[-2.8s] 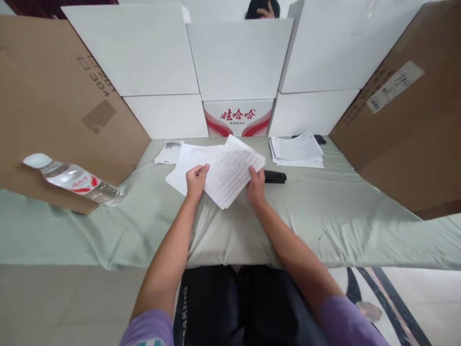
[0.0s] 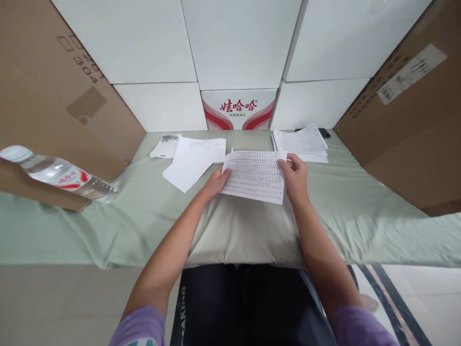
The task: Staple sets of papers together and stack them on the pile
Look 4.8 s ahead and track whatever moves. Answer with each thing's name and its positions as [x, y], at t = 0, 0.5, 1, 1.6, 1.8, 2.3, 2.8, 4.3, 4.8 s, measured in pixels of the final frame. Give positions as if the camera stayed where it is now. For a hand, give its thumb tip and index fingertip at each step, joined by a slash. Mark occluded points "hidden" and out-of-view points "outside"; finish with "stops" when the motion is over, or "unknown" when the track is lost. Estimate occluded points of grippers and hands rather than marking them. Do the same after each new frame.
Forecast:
set of densely printed papers: [254, 176] [260, 204] [266, 211] [267, 208] [267, 208] [268, 204] stops
left hand: [235, 169]/[237, 170] [245, 184]/[244, 182] [246, 188]/[248, 179] [245, 185]/[245, 178] [244, 184]/[244, 177] [244, 184]/[244, 178] [244, 184]/[244, 178] [259, 154]/[256, 149] unknown
right hand: [279, 161]/[278, 163] [261, 179]/[257, 173] [271, 185]/[269, 188] [272, 182]/[271, 183] [273, 183]/[275, 182] [277, 178]/[279, 179] [274, 151]/[275, 154] [259, 156]/[257, 155] unknown

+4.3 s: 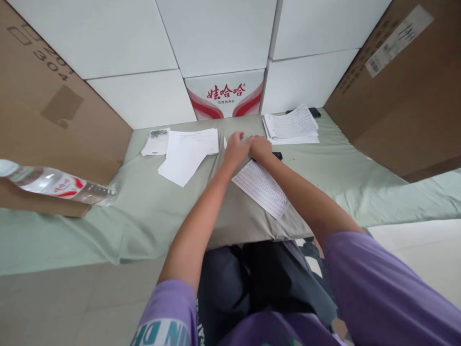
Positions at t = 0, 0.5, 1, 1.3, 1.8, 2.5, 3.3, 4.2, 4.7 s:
set of densely printed papers: [261, 189] [261, 189] [261, 189] [263, 188] [264, 189] [262, 187] [238, 171] [260, 131] [299, 113]

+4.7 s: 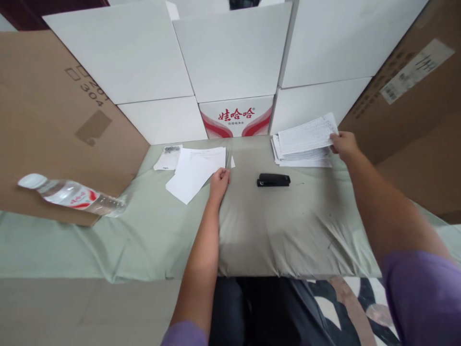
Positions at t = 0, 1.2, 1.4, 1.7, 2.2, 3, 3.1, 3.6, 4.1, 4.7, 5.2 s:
set of densely printed papers: [308, 136] [296, 146] [296, 146] [296, 145] [301, 146] stops
set of white papers with handwriting: [189, 179] [189, 179] [189, 179] [189, 179] [183, 181] [183, 181] [182, 180] [187, 173] [210, 169] [220, 174] [234, 191]
left hand: [229, 171]/[229, 176] [232, 173]/[231, 178] [231, 172]/[231, 179] [228, 171]/[228, 176] [213, 177]/[202, 166] [205, 177]/[205, 170] [210, 178]/[207, 172] [201, 169]/[202, 171] [192, 167]/[188, 163] [192, 167]/[188, 162] [215, 174]/[213, 169]
right hand: [331, 133]/[330, 140] [315, 142]/[315, 142] [316, 141]/[316, 142] [315, 137]/[324, 131] [233, 186]/[232, 179] [235, 186]/[234, 185] [235, 186]/[233, 185] [235, 185]/[234, 185] [235, 182]/[238, 168] [245, 173]/[242, 174] [256, 176]/[256, 161]

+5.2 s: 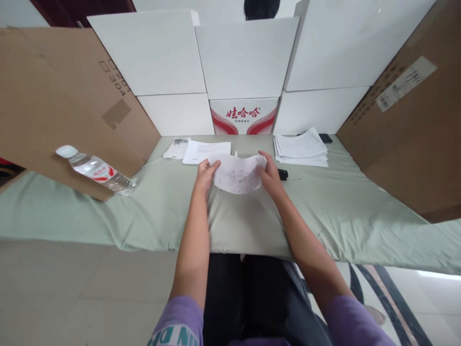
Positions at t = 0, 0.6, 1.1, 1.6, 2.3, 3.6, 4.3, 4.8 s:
set of white papers with handwriting: [237, 174] [241, 175] [249, 171] [249, 172] [248, 174] [264, 206] [250, 211] [249, 206]
left hand: [220, 162]/[219, 159] [224, 169]/[223, 165] [234, 169]/[232, 164] [235, 166]/[233, 164] [233, 166]/[231, 164] [243, 189]/[239, 193] [247, 177]/[246, 178] [248, 187]/[249, 189]
right hand: [258, 165]/[258, 152] [262, 176]/[258, 178] [265, 173]/[262, 176] [266, 172]/[264, 176] [267, 174]/[266, 174] [267, 187]/[266, 190] [270, 194]/[274, 197] [266, 191]/[273, 195]

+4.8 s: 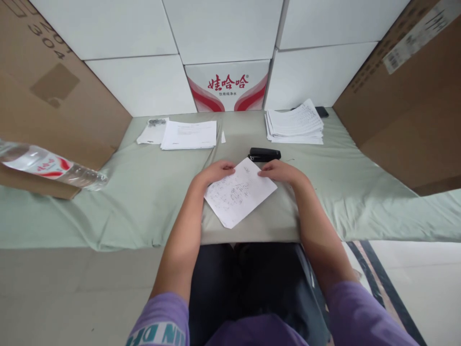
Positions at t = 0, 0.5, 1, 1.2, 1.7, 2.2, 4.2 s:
set of white papers with handwriting: [239, 192] [259, 190] [271, 182] [273, 181] [274, 183] [266, 182] [264, 183]
left hand: [237, 172]/[239, 174] [237, 178]/[237, 178] [244, 169]/[242, 163] [245, 165]/[243, 161] stops
right hand: [258, 175]/[266, 179] [270, 167]/[272, 170] [282, 165]/[283, 163] [285, 164]/[287, 162] [295, 156]/[297, 157] [253, 132]/[253, 134] [250, 136]/[250, 140]

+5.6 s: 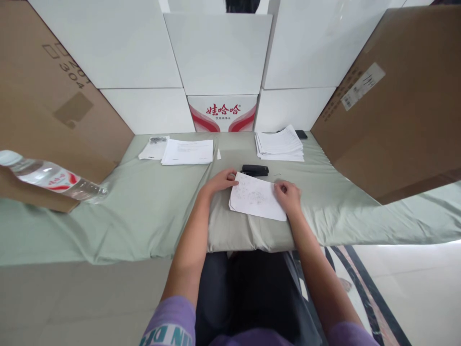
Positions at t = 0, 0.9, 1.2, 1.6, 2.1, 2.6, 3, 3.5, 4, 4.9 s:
black stapler: [255, 170] [255, 170] [255, 170] [255, 170] [255, 170] [250, 169] [249, 169] [256, 168] [265, 169] [264, 168]
left hand: [239, 184]/[240, 178] [241, 174]/[240, 178] [240, 174]/[240, 177] [239, 174]/[239, 177] [240, 177]/[238, 180] [240, 176]/[238, 180] [240, 176]/[239, 179] [240, 167]/[239, 169] [253, 154]/[256, 159] [261, 154]/[256, 156]
right hand: [277, 186]/[275, 189] [253, 195]/[250, 186] [254, 197]/[251, 187] [255, 197]/[251, 188] [254, 195]/[252, 185] [247, 157]/[248, 161] [241, 157]/[248, 164] [240, 158]/[244, 166] [244, 163]/[245, 162] [240, 163]/[239, 159]

